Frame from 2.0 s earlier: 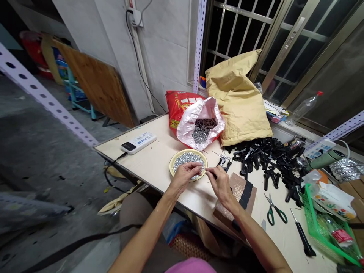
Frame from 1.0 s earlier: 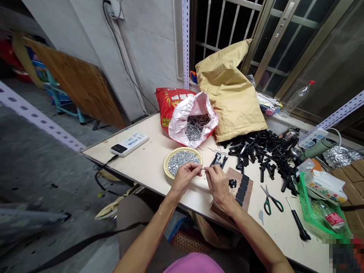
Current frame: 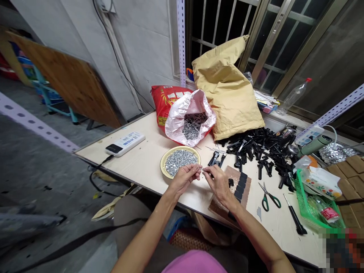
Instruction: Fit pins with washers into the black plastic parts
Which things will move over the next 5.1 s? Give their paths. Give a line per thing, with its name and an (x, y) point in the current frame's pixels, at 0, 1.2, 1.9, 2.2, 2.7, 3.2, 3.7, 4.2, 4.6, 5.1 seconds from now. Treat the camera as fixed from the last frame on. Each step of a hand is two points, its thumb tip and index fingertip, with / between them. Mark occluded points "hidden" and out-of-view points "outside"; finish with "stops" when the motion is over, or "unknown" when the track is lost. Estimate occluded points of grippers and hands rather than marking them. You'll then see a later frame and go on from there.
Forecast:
black plastic part with metal pin: (212, 174) (226, 176) (228, 186) (223, 189) (214, 193) stops
left hand: (201, 167)/(201, 168) (199, 181)/(201, 179) (192, 196)/(194, 195) (194, 195)/(195, 201) (203, 187)/(202, 189) (203, 187)/(202, 188) (205, 188)/(203, 189) (206, 188)/(205, 193) stops
right hand: (204, 171)/(201, 172) (222, 172)/(219, 174) (223, 182)/(220, 183) (217, 185)/(214, 185) (208, 190)/(205, 191) (209, 190)/(206, 191) (210, 190)/(207, 192) (210, 190)/(208, 191) (210, 190)/(209, 192) (211, 191)/(210, 194)

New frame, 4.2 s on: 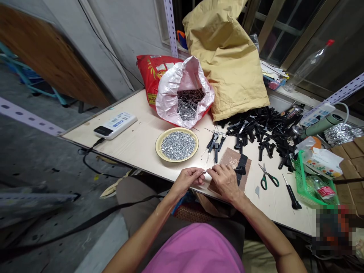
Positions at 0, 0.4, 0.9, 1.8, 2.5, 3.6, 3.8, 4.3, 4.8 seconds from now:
black plastic part with metal pin: (215, 174) (215, 174) (216, 175) (216, 177) (223, 177) (252, 168) (249, 177) (251, 196) hidden
left hand: (205, 171)/(205, 174) (207, 171)/(205, 175) (208, 172)/(206, 175) (208, 171)/(205, 176) (215, 171)/(214, 175) (222, 181)/(228, 171) (222, 181)/(228, 171) (224, 179)/(228, 172) (213, 166)/(211, 166)
right hand: (209, 172)/(208, 173) (210, 172)/(209, 174) (211, 172)/(210, 176) (209, 175)/(207, 176) (218, 174)/(215, 175) (246, 173)/(241, 174) (245, 183)/(239, 184) (243, 198)/(241, 200) unknown

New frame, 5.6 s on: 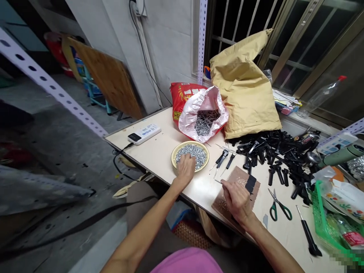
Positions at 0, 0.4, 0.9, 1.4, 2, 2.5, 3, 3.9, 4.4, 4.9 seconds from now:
black plastic part with metal pin: (226, 187) (224, 177) (216, 171) (217, 172) (218, 174) (221, 178) (225, 180) (226, 186) stops
left hand: (194, 161)/(196, 163) (193, 160)/(196, 163) (204, 160)/(200, 161) (209, 162)/(206, 161) (212, 165)/(210, 164) (219, 169)/(216, 170) (222, 173)/(217, 175) (227, 175)/(222, 178) stops
right hand: (225, 186)/(220, 180) (220, 172)/(215, 169) (211, 167)/(206, 163) (214, 169)/(209, 164) (217, 171)/(214, 169) (221, 175)/(217, 175) (224, 177)/(223, 179) (228, 180)/(228, 183) (226, 181)/(225, 182) (227, 181)/(224, 183)

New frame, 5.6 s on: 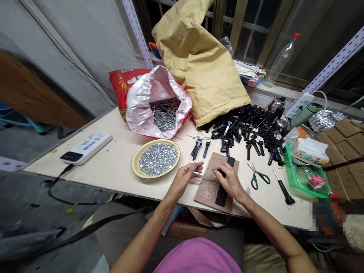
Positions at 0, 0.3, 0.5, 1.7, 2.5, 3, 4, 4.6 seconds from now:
black plastic part with metal pin: (222, 173) (239, 167) (236, 179) hidden hidden hidden hidden hidden
black plastic part with metal pin: (206, 149) (206, 149) (206, 149) (206, 149) (206, 167) (200, 162) (184, 157) (196, 163)
left hand: (198, 164)/(204, 165) (210, 179)/(213, 174) (210, 181)/(214, 174) (198, 166)/(198, 166) (167, 161)/(170, 161) (161, 155)/(164, 159) (160, 151)/(163, 154) (175, 158)/(176, 159)
right hand: (216, 170)/(212, 171) (236, 164)/(233, 165) (232, 179)/(228, 182) unknown

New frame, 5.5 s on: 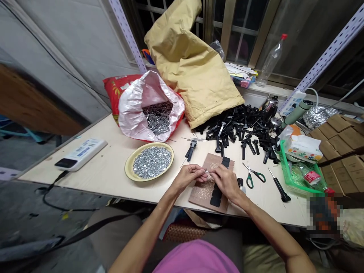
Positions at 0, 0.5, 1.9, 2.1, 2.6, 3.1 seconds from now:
black plastic part with metal pin: (216, 175) (226, 178) (233, 183) (234, 176) (230, 176) (227, 189)
left hand: (207, 171)/(204, 172) (216, 171)/(215, 174) (217, 178)/(219, 169) (215, 176)/(217, 168) (213, 177)/(217, 168) (208, 176)/(213, 166)
right hand: (210, 172)/(208, 175) (221, 175)/(217, 175) (230, 179)/(228, 178) (231, 173)/(231, 174) (227, 178)/(224, 181) (226, 183)/(222, 187)

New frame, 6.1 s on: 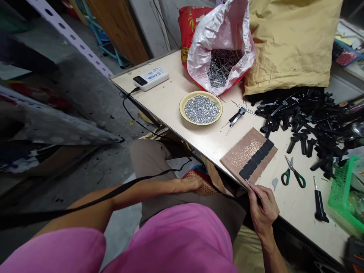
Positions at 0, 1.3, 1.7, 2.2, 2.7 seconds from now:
black plastic part with metal pin: (257, 197) (242, 162) (240, 162) (240, 159) (238, 155)
right hand: (252, 188)/(248, 182) (239, 161)/(230, 152) (238, 159)/(231, 153) (239, 156)/(234, 157) (236, 152)/(233, 153)

